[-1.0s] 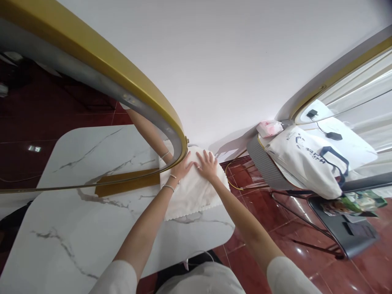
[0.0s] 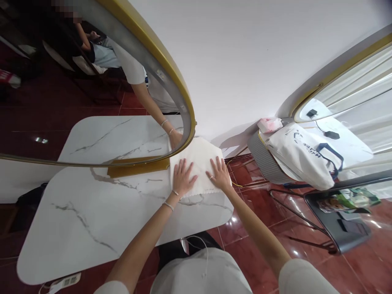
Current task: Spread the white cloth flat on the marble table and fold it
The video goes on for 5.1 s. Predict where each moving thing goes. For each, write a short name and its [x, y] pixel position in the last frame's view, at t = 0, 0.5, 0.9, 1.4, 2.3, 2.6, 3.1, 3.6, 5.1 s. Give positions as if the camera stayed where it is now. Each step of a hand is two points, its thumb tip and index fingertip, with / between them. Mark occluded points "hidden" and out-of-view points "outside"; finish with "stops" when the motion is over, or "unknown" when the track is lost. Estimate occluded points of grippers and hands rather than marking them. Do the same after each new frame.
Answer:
white cloth with scalloped edges: [199, 167] [192, 200] [192, 201] [181, 202] [161, 208] [131, 212] [91, 221] [108, 218] [76, 227]
left hand: [196, 176]/[193, 164] [185, 223]/[185, 207] [164, 174]/[167, 173] [165, 181]/[161, 169] [158, 207]/[151, 195] [123, 222]/[115, 208] [95, 244]/[88, 223] [110, 246]/[104, 222] [57, 241]/[41, 228]
right hand: [208, 173]/[211, 160] [203, 221]/[206, 204] [196, 218]/[196, 201] [181, 228]/[178, 209] [166, 186]/[167, 172] [138, 191]/[139, 175] [101, 197]/[104, 182] [121, 195]/[120, 181] [57, 225]/[56, 210]

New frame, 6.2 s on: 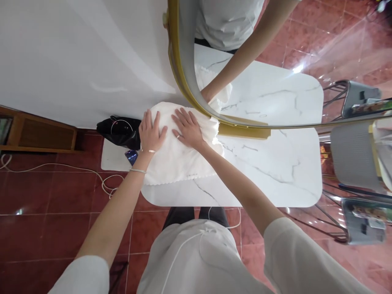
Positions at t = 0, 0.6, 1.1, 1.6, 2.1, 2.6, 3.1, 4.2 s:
white cloth with scalloped edges: [180, 147] [210, 159] [262, 172] [262, 176] [270, 188] outside hidden hidden
left hand: [168, 127]/[160, 113] [202, 150]/[191, 134] [253, 161]/[248, 145] [250, 159]/[246, 149] [284, 160]/[297, 157] unknown
right hand: [173, 130]/[172, 116] [203, 148]/[198, 137] [258, 160]/[254, 150] [260, 162]/[258, 152] [269, 165]/[279, 151] outside unknown

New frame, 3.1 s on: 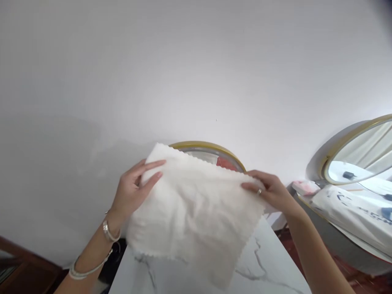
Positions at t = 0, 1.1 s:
white cloth with scalloped edges: [196, 212] [191, 168]
left hand: [161, 172]/[164, 161] [185, 152]/[189, 143]
right hand: [243, 184]/[240, 180] [200, 158]/[199, 141]

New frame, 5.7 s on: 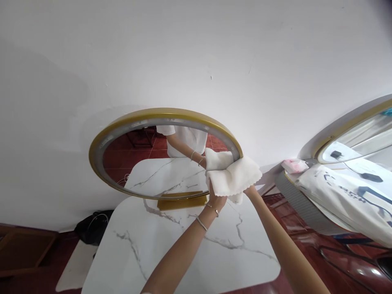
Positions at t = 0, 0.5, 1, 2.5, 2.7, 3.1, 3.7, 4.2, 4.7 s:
white cloth with scalloped edges: [233, 179] [225, 196] [226, 243] [230, 241] [230, 242] [227, 216] [229, 233] [235, 219] [236, 231]
right hand: [241, 168]/[238, 166] [242, 184]/[240, 181] [276, 248]/[257, 246] [243, 209]/[247, 202] [230, 217]/[231, 204] [219, 196]/[220, 188] [227, 203]/[230, 194] [242, 211]/[241, 201] [243, 237]/[242, 220]

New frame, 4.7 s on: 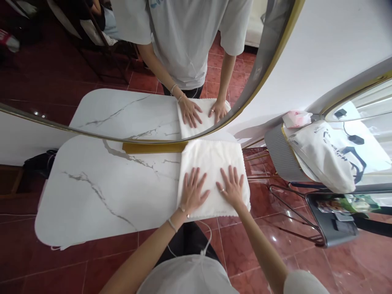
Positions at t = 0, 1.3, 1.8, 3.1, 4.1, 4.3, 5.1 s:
white cloth with scalloped edges: [213, 177] [197, 187] [164, 186] [139, 184] [93, 174] [102, 178] [169, 186]
left hand: [209, 190]/[207, 173] [181, 165]/[181, 156] [158, 167]/[150, 153] [142, 194]/[140, 177] [95, 155]/[89, 144] [105, 158]/[99, 147] [174, 172]/[173, 157]
right hand: [218, 182]/[221, 168] [206, 169]/[210, 157] [169, 170]/[172, 156] [146, 171]/[151, 157] [99, 158]/[103, 145] [109, 163]/[109, 150] [184, 192]/[178, 184]

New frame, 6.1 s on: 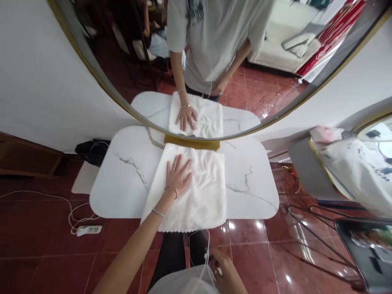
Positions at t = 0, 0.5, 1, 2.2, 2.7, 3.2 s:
white cloth with scalloped edges: [189, 186] [162, 192] [146, 177] [152, 178] [158, 173] [156, 175]
left hand: [191, 173]/[190, 160] [155, 176]/[155, 165] [144, 163]/[146, 152] [133, 181]/[139, 181] unknown

